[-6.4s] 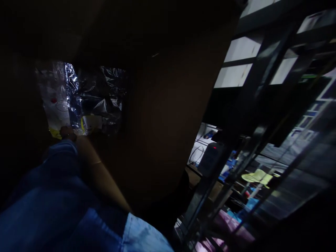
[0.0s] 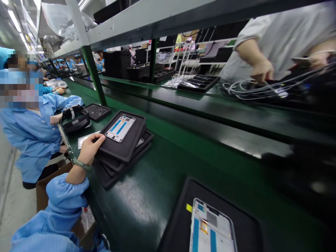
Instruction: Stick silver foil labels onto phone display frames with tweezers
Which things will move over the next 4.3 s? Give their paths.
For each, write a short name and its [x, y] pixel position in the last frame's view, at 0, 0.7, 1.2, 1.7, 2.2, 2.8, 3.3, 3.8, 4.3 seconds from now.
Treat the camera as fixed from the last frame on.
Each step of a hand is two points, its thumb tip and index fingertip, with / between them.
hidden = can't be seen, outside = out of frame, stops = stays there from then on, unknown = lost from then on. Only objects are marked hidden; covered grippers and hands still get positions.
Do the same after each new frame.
black foam tray with phone display frame: [122, 134] [109, 128] hidden hidden hidden outside outside stops
stack of black foam trays with phone frames: hidden [331, 180] [188, 134] [119, 135] [115, 134] stops
black tweezers: hidden hidden hidden hidden [270, 233] outside [237, 201] [240, 216] [240, 215]
left hand: [102, 135]/[102, 134] [89, 131]/[91, 131] unknown

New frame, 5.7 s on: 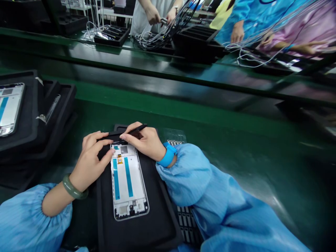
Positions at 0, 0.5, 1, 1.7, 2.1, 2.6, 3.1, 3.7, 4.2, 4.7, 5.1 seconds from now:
black tweezers: [131, 132] [221, 138] [201, 143] [206, 140] [171, 130] [152, 135] [151, 135] [149, 136] [149, 137] [148, 137] [157, 129]
small silver foil label: hidden hidden hidden [170, 142] [142, 138] [130, 141] [129, 140] [129, 141] [128, 141] [128, 142] hidden
left hand: [112, 149]/[113, 142] [122, 146]/[122, 135] [179, 168]/[184, 152] [174, 147]/[166, 148] [128, 152]/[127, 140] [118, 157]/[124, 148] [120, 157]/[125, 149] [121, 157]/[125, 149] [120, 158]/[125, 149] [120, 157]/[129, 148] [122, 157]/[129, 148]
right hand: [122, 135]/[126, 133] [207, 134]/[209, 134] [195, 135]/[197, 139] [195, 132]/[190, 130] [157, 126]/[155, 125] [137, 131]/[137, 129] [135, 132]/[136, 135] [136, 132]/[135, 132] [135, 133]/[134, 131] [134, 134]/[133, 133] [139, 127]/[142, 124]

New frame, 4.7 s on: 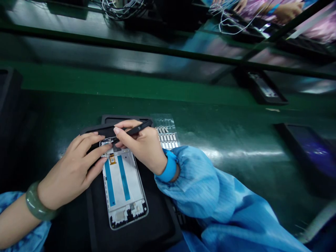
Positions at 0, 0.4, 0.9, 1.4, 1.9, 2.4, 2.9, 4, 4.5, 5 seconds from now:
black tweezers: [132, 131] [142, 120] [131, 125] [130, 127] [133, 129] [134, 131] [131, 133] [127, 135] [117, 128] [126, 126]
left hand: [103, 159]/[112, 146] [106, 159]/[113, 146] [106, 159]/[113, 144] [106, 159]/[113, 143] [106, 158]/[113, 142] [107, 158]/[113, 143] [106, 158]/[113, 143] [109, 165]/[112, 143] stops
right hand: [115, 130]/[114, 128] [119, 121]/[123, 116] [115, 128]/[117, 125] [114, 129]/[115, 128] [115, 131]/[115, 129] [117, 130]/[114, 129] [116, 131]/[112, 129] [113, 133]/[110, 131] [105, 128]/[100, 127] [112, 126]/[108, 122]

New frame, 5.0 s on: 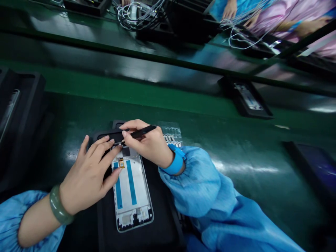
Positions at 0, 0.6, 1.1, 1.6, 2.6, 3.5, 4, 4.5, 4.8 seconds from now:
black tweezers: [138, 134] [143, 142] [142, 154] [142, 146] [144, 146] [143, 148] [142, 165] [145, 148] [147, 147]
right hand: [125, 133]/[120, 129] [126, 142]/[124, 139] [124, 151]/[121, 147] [124, 145]/[123, 141] [125, 145]/[123, 142] [124, 147]/[123, 144] [124, 157]/[119, 152] [126, 148]/[123, 145] [126, 146]/[125, 144]

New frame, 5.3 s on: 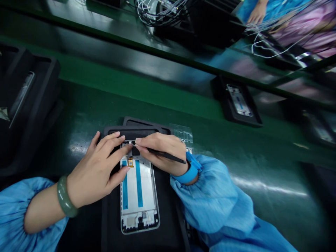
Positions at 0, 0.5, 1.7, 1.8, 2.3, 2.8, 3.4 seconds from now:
black tweezers: [161, 153] [161, 144] [158, 129] [159, 130] [163, 142] [161, 155] hidden
right hand: [138, 148]/[136, 145] [137, 140]/[138, 136] [140, 127]/[135, 122] [140, 128]/[135, 122] [141, 139]/[137, 135] [139, 150]/[132, 145] [136, 157]/[129, 150]

